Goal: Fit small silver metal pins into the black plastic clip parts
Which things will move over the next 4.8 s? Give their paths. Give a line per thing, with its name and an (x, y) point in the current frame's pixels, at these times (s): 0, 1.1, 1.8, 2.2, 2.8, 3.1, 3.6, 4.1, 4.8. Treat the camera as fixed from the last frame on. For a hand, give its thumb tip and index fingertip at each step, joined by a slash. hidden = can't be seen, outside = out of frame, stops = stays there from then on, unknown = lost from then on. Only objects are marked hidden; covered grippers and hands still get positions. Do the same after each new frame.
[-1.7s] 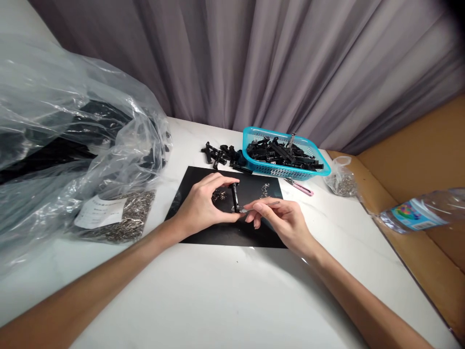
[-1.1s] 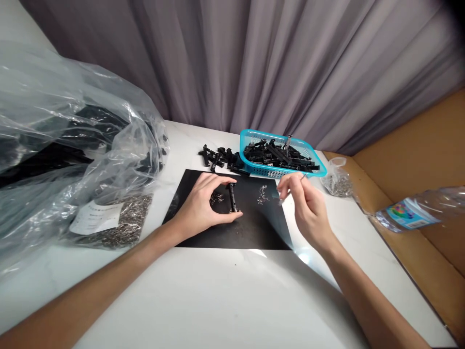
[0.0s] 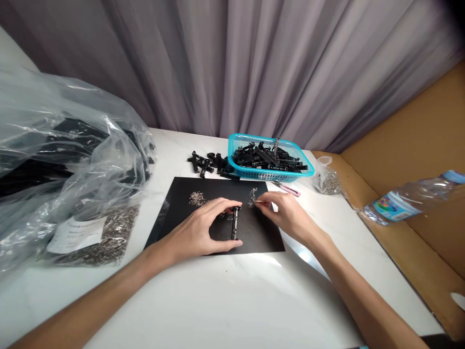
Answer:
small flat metal tool: (264, 204) (257, 208) hidden hidden (251, 222) (247, 227) (244, 229) (243, 236) (250, 236)
left hand: (240, 242)/(244, 206) (240, 239)/(238, 202) (241, 242)/(241, 206) (241, 242)/(241, 207) (243, 243)/(239, 207) (242, 241)/(239, 208) (241, 239)/(237, 209) (236, 235)/(233, 211) (239, 238)/(233, 210)
right hand: (260, 205)/(256, 208) (249, 208)/(243, 210) (248, 209)/(246, 211) (245, 211)/(241, 212) (243, 209)/(239, 211) (242, 209)/(235, 213) (243, 211)/(233, 211) (244, 216)/(227, 209) (244, 214)/(233, 207)

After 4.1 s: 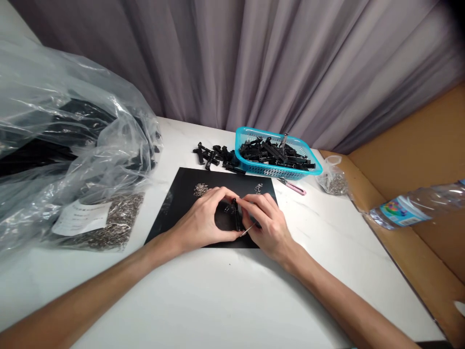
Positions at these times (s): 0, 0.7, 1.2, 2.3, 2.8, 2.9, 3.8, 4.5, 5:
black plastic clip part: (237, 215) (238, 215) (235, 209) (232, 201) (237, 209) (237, 209) (238, 211) stops
small flat metal tool: (248, 230) (255, 230) (261, 207) hidden hidden hidden (259, 207) (257, 204) (258, 215)
left hand: (240, 228)/(238, 203) (243, 232)/(238, 203) (236, 219)/(241, 195) (240, 218)/(235, 185) (242, 226)/(242, 193) (243, 226)/(242, 193) (244, 227)/(242, 195) stops
right hand: (249, 210)/(232, 201) (249, 208)/(238, 199) (252, 201)/(245, 198) (246, 208)/(246, 204) (249, 207)/(247, 207) (250, 205)/(247, 205) (247, 198)/(241, 199) (245, 199)/(241, 200) (246, 199)/(242, 205)

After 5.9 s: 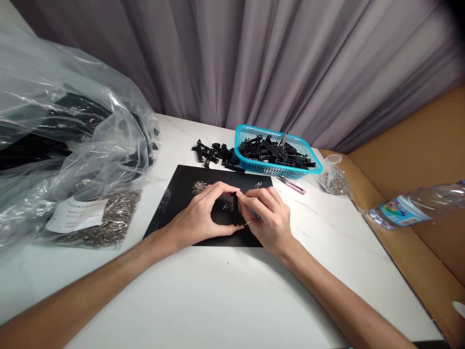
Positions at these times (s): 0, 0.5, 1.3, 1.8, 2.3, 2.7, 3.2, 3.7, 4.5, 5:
small flat metal tool: (249, 222) (254, 217) (252, 219) (248, 223) (248, 227) (251, 219) (256, 211) (260, 202) (251, 197) (249, 198)
left hand: (239, 222)/(240, 195) (239, 223)/(242, 195) (237, 224)/(243, 198) (240, 223)/(245, 196) (241, 222)/(245, 197) (243, 226)/(243, 197) (241, 224)/(245, 198) (235, 224)/(246, 199) (245, 231)/(241, 199) (244, 232)/(242, 202)
right hand: (245, 199)/(238, 200) (247, 196)/(244, 198) (247, 199)/(244, 204) (249, 200)/(245, 205) (247, 202)/(242, 208) (250, 195)/(245, 191) (243, 197)/(245, 195) (244, 200)/(246, 200) (264, 186)/(253, 195) (258, 189)/(249, 195)

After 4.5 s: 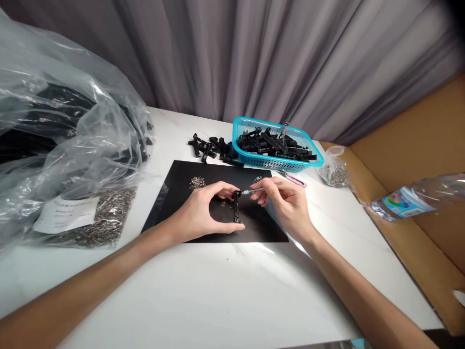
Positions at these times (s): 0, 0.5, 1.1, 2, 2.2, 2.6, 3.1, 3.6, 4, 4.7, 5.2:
black plastic clip part: (236, 207) (237, 208) (237, 209) (234, 193) (236, 175) hidden hidden hidden hidden hidden hidden
black plastic clip part: hidden hidden hidden hidden hidden hidden hidden (214, 171) (209, 180) (213, 172) (215, 173)
left hand: (243, 227)/(239, 195) (243, 228)/(241, 197) (243, 227)/(243, 195) (238, 210)/(236, 185) (233, 198)/(226, 168) (209, 174)/(205, 160) (196, 170)/(199, 168) (215, 179)/(213, 167) (217, 178)/(208, 180) (222, 179)/(218, 172) (224, 179)/(224, 164)
right hand: (263, 180)/(252, 190) (256, 184)/(247, 191) (254, 188)/(244, 193) (232, 205)/(235, 186) (245, 186)/(237, 176) (250, 135)/(252, 131) (232, 172)/(225, 165) (228, 173)/(223, 171) (231, 187)/(226, 173) (241, 203)/(232, 203) (240, 206)/(228, 199)

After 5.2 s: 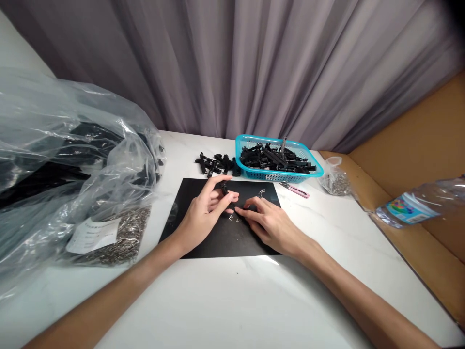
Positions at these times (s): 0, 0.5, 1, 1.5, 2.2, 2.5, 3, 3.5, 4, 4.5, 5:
black plastic clip part: (224, 189) (221, 197) (234, 207) (237, 209) (238, 208) (239, 208) (241, 212) (243, 213) (244, 216) (242, 217) (240, 213)
left hand: (232, 194)/(232, 180) (235, 198)/(236, 194) (243, 216)/(242, 210) (245, 224)/(243, 188) (240, 221)/(245, 190) (239, 221)/(244, 193) (240, 223)/(248, 197) (241, 225)/(250, 200) (242, 227)/(253, 203) (242, 225)/(252, 203) (243, 228)/(244, 198)
right hand: (248, 218)/(236, 213) (256, 210)/(250, 212) (254, 208)/(247, 210) (249, 213)/(244, 209) (249, 216)/(248, 218) (248, 217)/(246, 219) (246, 223)/(245, 226) (249, 229)/(245, 234) (247, 232)/(249, 235) (243, 232)/(251, 226) (266, 198)/(256, 217)

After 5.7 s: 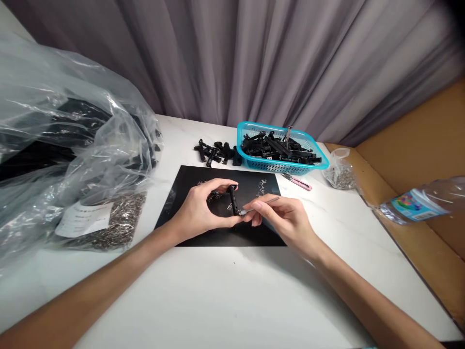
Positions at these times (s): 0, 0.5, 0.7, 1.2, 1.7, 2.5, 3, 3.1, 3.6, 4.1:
black plastic clip part: (233, 201) (235, 199) (231, 193) (232, 191) (232, 192) (234, 193) (235, 196) stops
right hand: (254, 204)/(245, 211) (265, 193)/(252, 207) (285, 178)/(273, 192) (268, 201)/(257, 191) (268, 194)/(259, 185) (271, 184)/(264, 184) (269, 184)/(263, 186) (270, 184)/(265, 186) (268, 192)/(263, 192) (268, 191)/(257, 186)

